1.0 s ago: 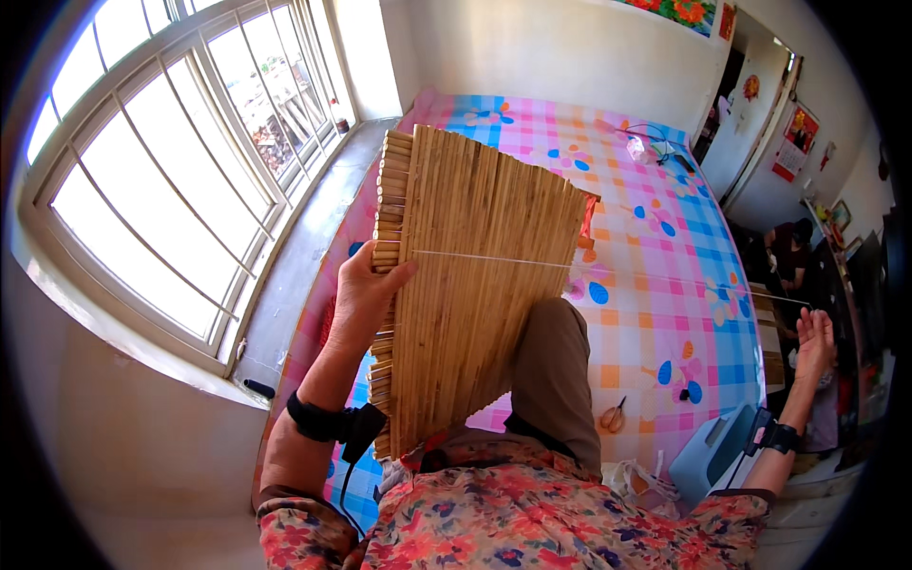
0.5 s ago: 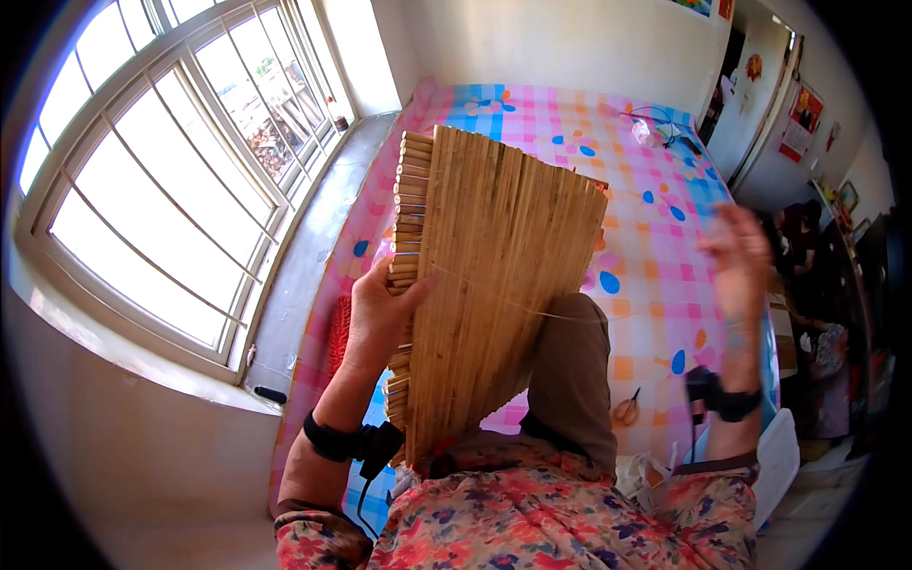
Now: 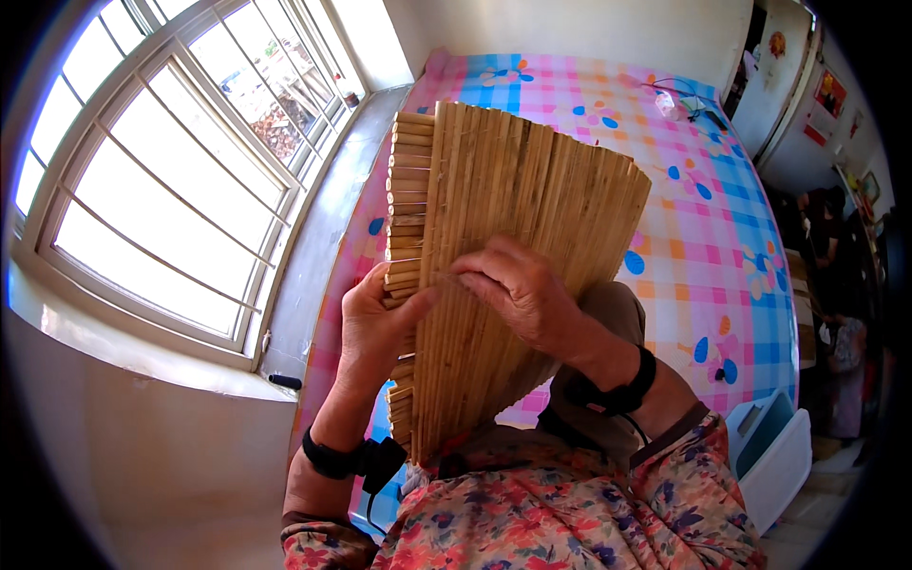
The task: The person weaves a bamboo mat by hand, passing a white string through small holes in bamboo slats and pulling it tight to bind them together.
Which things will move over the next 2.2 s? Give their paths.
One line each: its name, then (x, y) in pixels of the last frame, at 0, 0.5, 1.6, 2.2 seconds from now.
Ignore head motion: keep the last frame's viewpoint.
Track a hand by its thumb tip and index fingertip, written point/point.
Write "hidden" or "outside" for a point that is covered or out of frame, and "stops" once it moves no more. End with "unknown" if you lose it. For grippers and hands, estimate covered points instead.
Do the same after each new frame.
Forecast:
left hand: (435, 290)/(426, 268) (440, 295)/(431, 272) (457, 302)/(442, 275) (460, 305)/(446, 276)
right hand: (465, 281)/(459, 268) (473, 295)/(461, 277) (498, 297)/(474, 282) (503, 300)/(480, 283)

